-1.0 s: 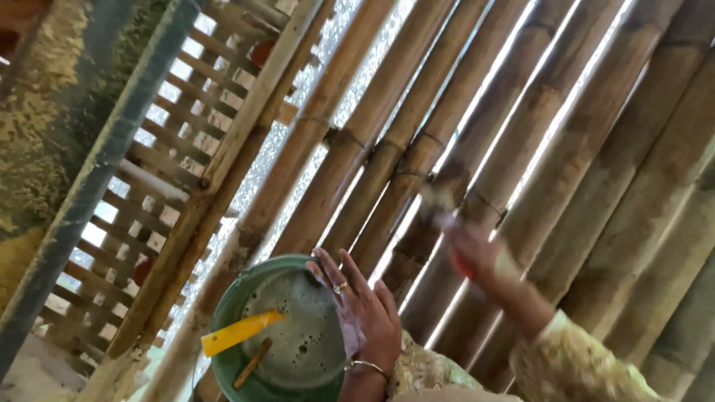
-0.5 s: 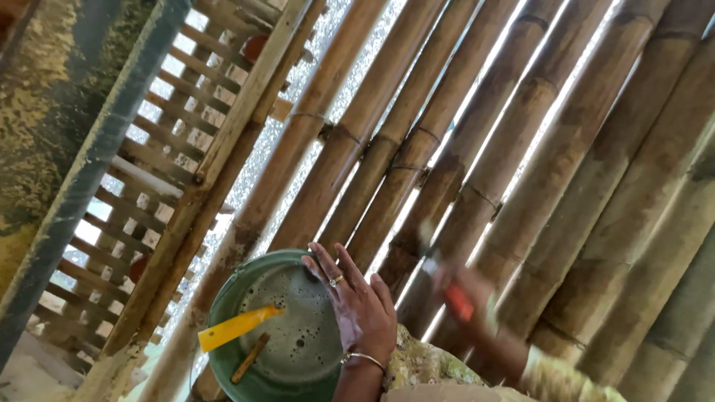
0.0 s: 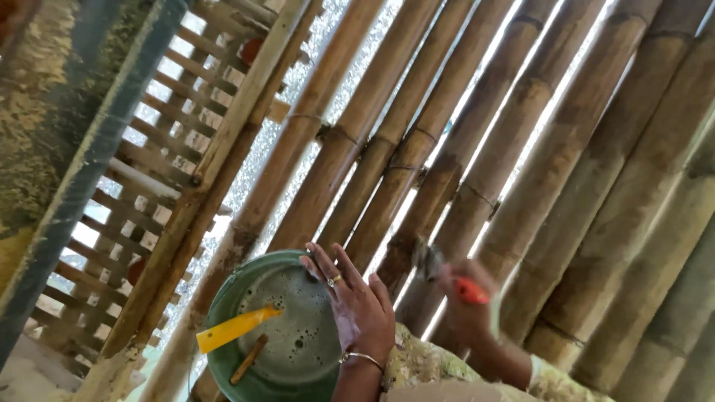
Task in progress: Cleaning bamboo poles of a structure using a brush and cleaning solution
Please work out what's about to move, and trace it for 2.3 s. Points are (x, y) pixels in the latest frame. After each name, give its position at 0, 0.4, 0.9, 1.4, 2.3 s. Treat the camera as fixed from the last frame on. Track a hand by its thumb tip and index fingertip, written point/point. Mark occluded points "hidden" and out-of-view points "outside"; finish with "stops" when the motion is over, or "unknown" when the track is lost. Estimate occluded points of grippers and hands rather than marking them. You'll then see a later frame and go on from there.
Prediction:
red-handled brush: (449, 279) (431, 298) (443, 238) (434, 209) (396, 260)
green plastic bucket: (280, 329) (280, 329) (280, 329) (282, 340) (259, 384)
left hand: (370, 273)/(330, 243) (369, 272)/(330, 243) (367, 279)/(329, 245) (364, 305)/(317, 266) (330, 393)/(330, 392)
right hand: (448, 266)/(450, 275) (431, 287)/(432, 298) (449, 258)/(446, 262) (427, 230)/(433, 232) (396, 279)/(393, 265)

